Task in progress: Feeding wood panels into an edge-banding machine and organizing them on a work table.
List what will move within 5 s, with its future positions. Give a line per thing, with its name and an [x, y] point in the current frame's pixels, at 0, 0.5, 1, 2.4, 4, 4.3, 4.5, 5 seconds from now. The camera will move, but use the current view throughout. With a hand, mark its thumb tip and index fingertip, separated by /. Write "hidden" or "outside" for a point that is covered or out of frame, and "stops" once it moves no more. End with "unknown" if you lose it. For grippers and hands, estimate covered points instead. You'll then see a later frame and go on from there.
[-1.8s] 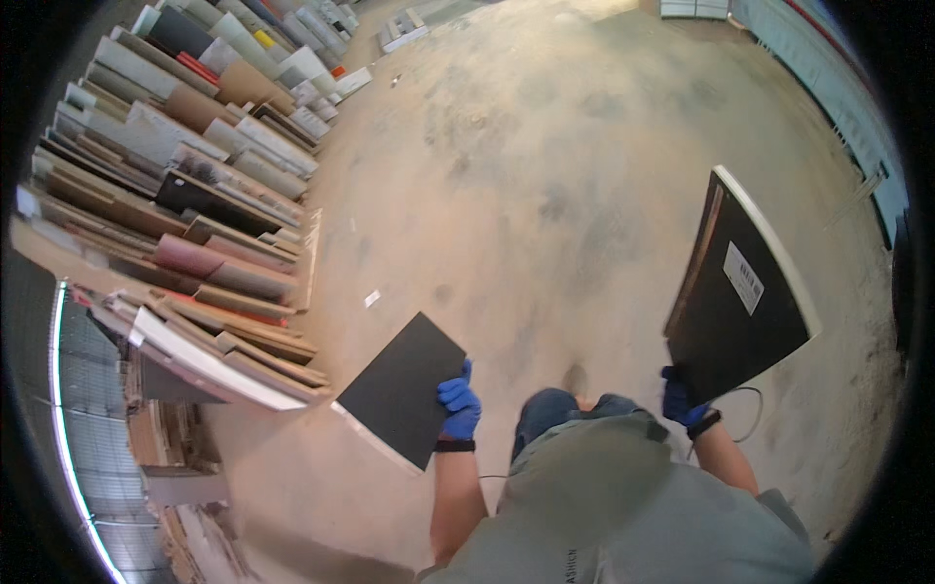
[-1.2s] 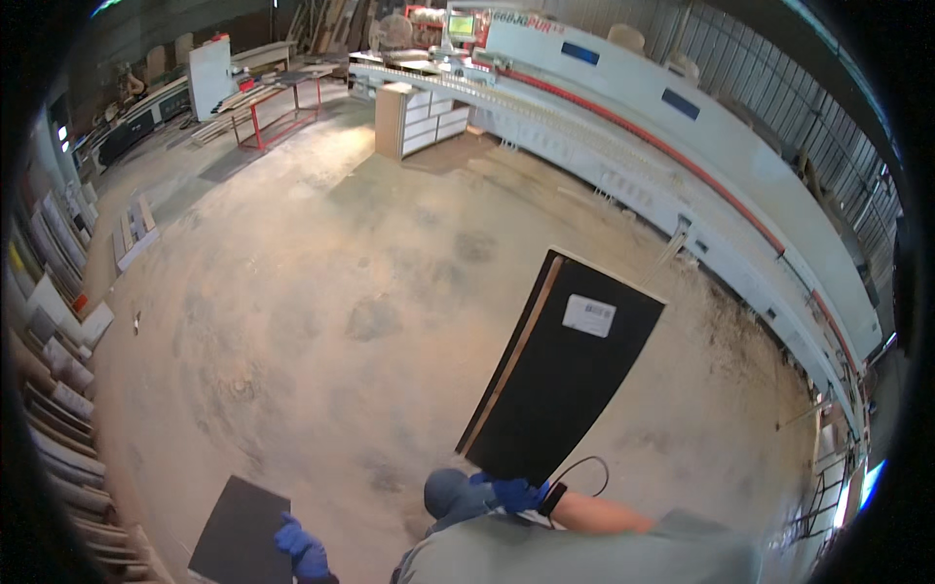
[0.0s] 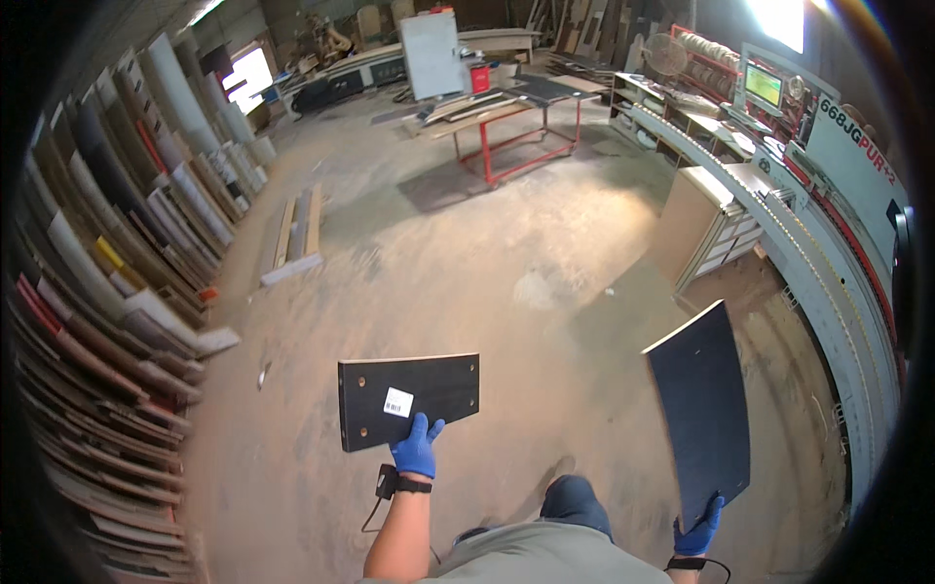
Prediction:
medium black rectangular panel: [704, 416] [644, 137] [616, 82] [625, 33] [744, 86] [752, 96] [754, 90] [765, 98]
small black labelled panel: [409, 399] [473, 322] [521, 243] [602, 80] [690, 103] stops
left hand: [421, 417]/[406, 407] [481, 329]/[466, 341] [527, 243]/[516, 254] [599, 82]/[598, 84] [688, 112]/[691, 114] [731, 124]/[737, 126] [744, 135]/[750, 136] [752, 143]/[758, 145]
right hand: [717, 496]/[707, 488] [676, 267]/[664, 268] [660, 178]/[652, 183] [637, 86]/[635, 87] [738, 133]/[741, 136] [747, 142]/[748, 145] [747, 145]/[748, 146] [754, 150]/[754, 152]

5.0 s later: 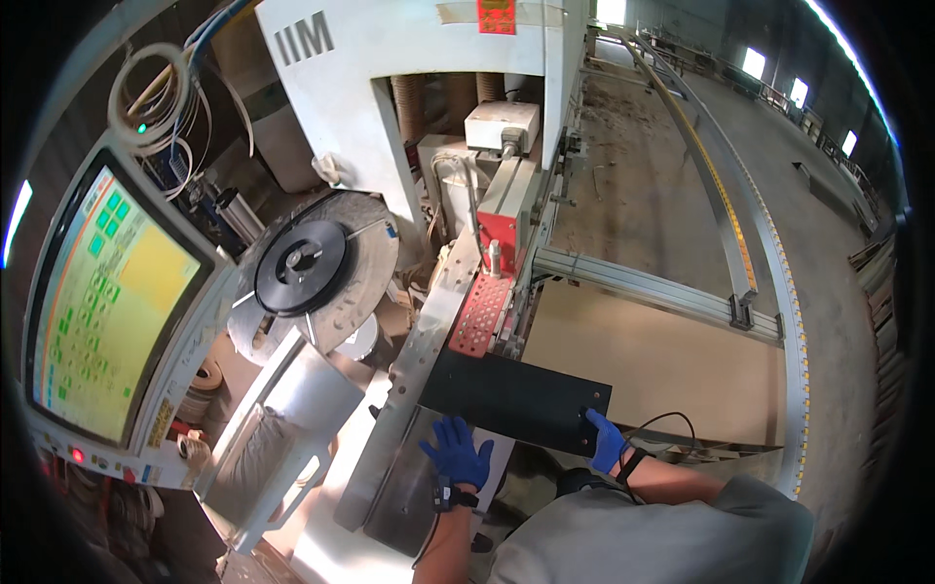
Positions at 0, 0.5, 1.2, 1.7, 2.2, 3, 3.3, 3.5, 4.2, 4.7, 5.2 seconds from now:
medium black rectangular panel: [514, 401] [619, 264] [638, 182] stops
small black labelled panel: outside outside outside outside outside [463, 513] [510, 451] [541, 404] [514, 385] [524, 364] [547, 316]
left hand: [488, 437]/[456, 414] [503, 382]/[471, 360] [462, 464]/[436, 455] outside outside [396, 562]/[392, 556] [426, 490]/[412, 480] [478, 468]/[449, 453] [501, 436]/[478, 399] [506, 420]/[485, 380] [521, 371]/[501, 332]
right hand: [590, 409]/[577, 409] [601, 346]/[586, 348] [600, 347]/[597, 357] [480, 475]/[475, 485] [465, 553]/[460, 554] [512, 427]/[495, 430] [589, 427]/[574, 423] [597, 423]/[585, 419] [576, 402]/[562, 401] [581, 379]/[567, 381] [589, 327]/[576, 328]

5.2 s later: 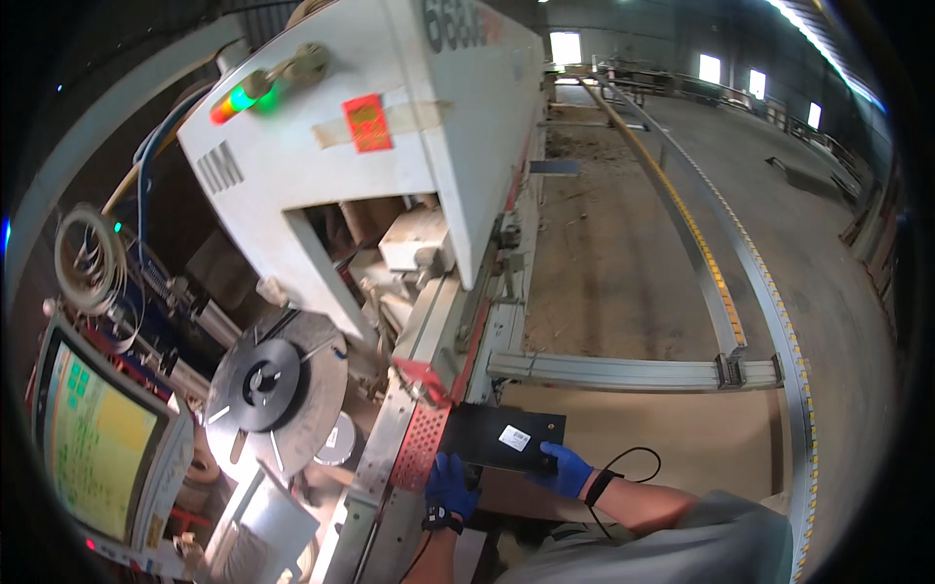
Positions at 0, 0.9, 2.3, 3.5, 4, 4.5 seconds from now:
small black labelled panel: [497, 438] [525, 342] hidden hidden hidden hidden
left hand: [479, 487]/[454, 453] [460, 491]/[448, 470] unknown
right hand: [545, 442]/[533, 443] [532, 531]/[525, 524] unknown

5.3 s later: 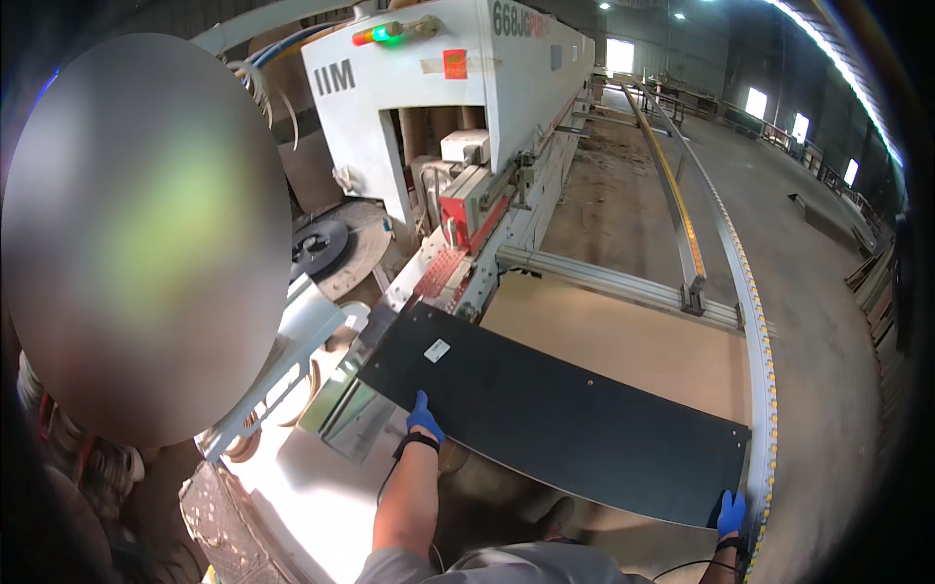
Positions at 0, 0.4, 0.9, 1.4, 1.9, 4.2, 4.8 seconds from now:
long wide black panel: [548, 423] [580, 366] [599, 320] [643, 287] stops
left hand: [422, 390]/[433, 395] [440, 348]/[455, 350] [462, 307]/[477, 310] [515, 285]/[523, 288] [678, 481]/[678, 482] unknown
right hand: [730, 490]/[734, 492] [738, 414]/[755, 405] [730, 368]/[746, 363] [703, 398]/[712, 398] [622, 580]/outside unknown

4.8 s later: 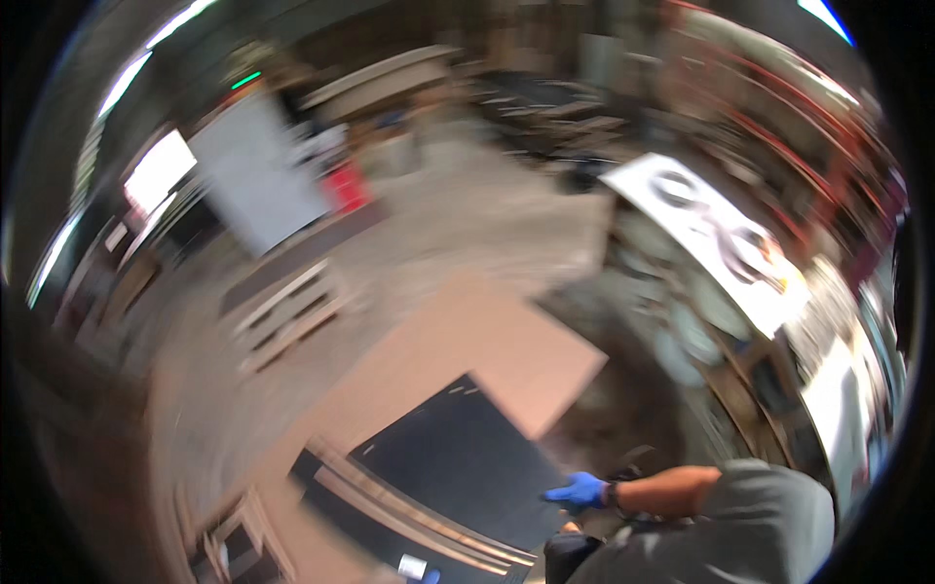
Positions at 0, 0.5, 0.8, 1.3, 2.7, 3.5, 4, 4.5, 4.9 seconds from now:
large square black panel: [460, 467] [850, 323] hidden hidden hidden hidden hidden hidden hidden
narrow black panel: [387, 537] [686, 370] [799, 299] [808, 303] hidden [859, 334] [836, 325] [852, 322] [875, 380]
longer narrow black panel: [397, 517] [680, 344] [794, 295] [809, 321] hidden [845, 332] stops
left hand: [441, 564]/[441, 560] [587, 431]/[576, 431] [707, 337]/[712, 328] [753, 325]/[752, 322] unknown
right hand: [551, 497]/[558, 499] [748, 430]/[738, 429] [829, 437]/[824, 437] unknown

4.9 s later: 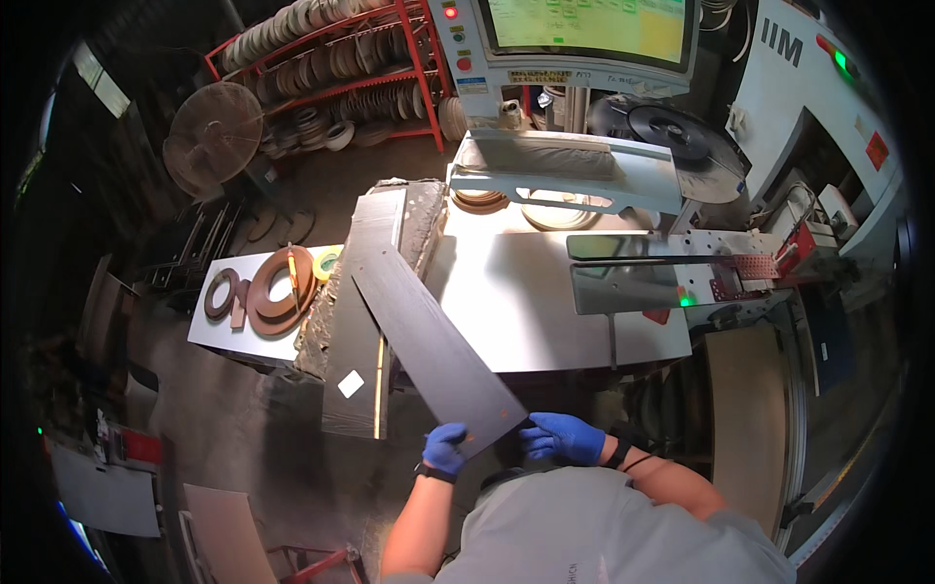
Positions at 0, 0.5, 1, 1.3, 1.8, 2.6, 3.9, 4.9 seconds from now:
narrow black panel: [435, 350] [564, 386] [690, 417] [693, 390] [732, 370] [787, 362] hidden hidden
longer narrow black panel: [356, 314] [356, 314] [356, 314] [356, 314] [356, 314] hidden [374, 299] [500, 382]
left hand: [460, 423]/[470, 405] [467, 358]/[480, 349] [652, 405]/[648, 401] [654, 348]/[647, 355] [689, 321]/[684, 330] [746, 303]/[738, 313] [374, 396]/[335, 379] [538, 433]/[553, 434]
right hand: [543, 418]/[529, 422] [646, 442]/[638, 433] [717, 494]/[704, 484] [708, 485]/[697, 482] [711, 464]/[714, 457] [788, 424]/[775, 435] [625, 420]/[617, 422] [615, 420]/[609, 421]

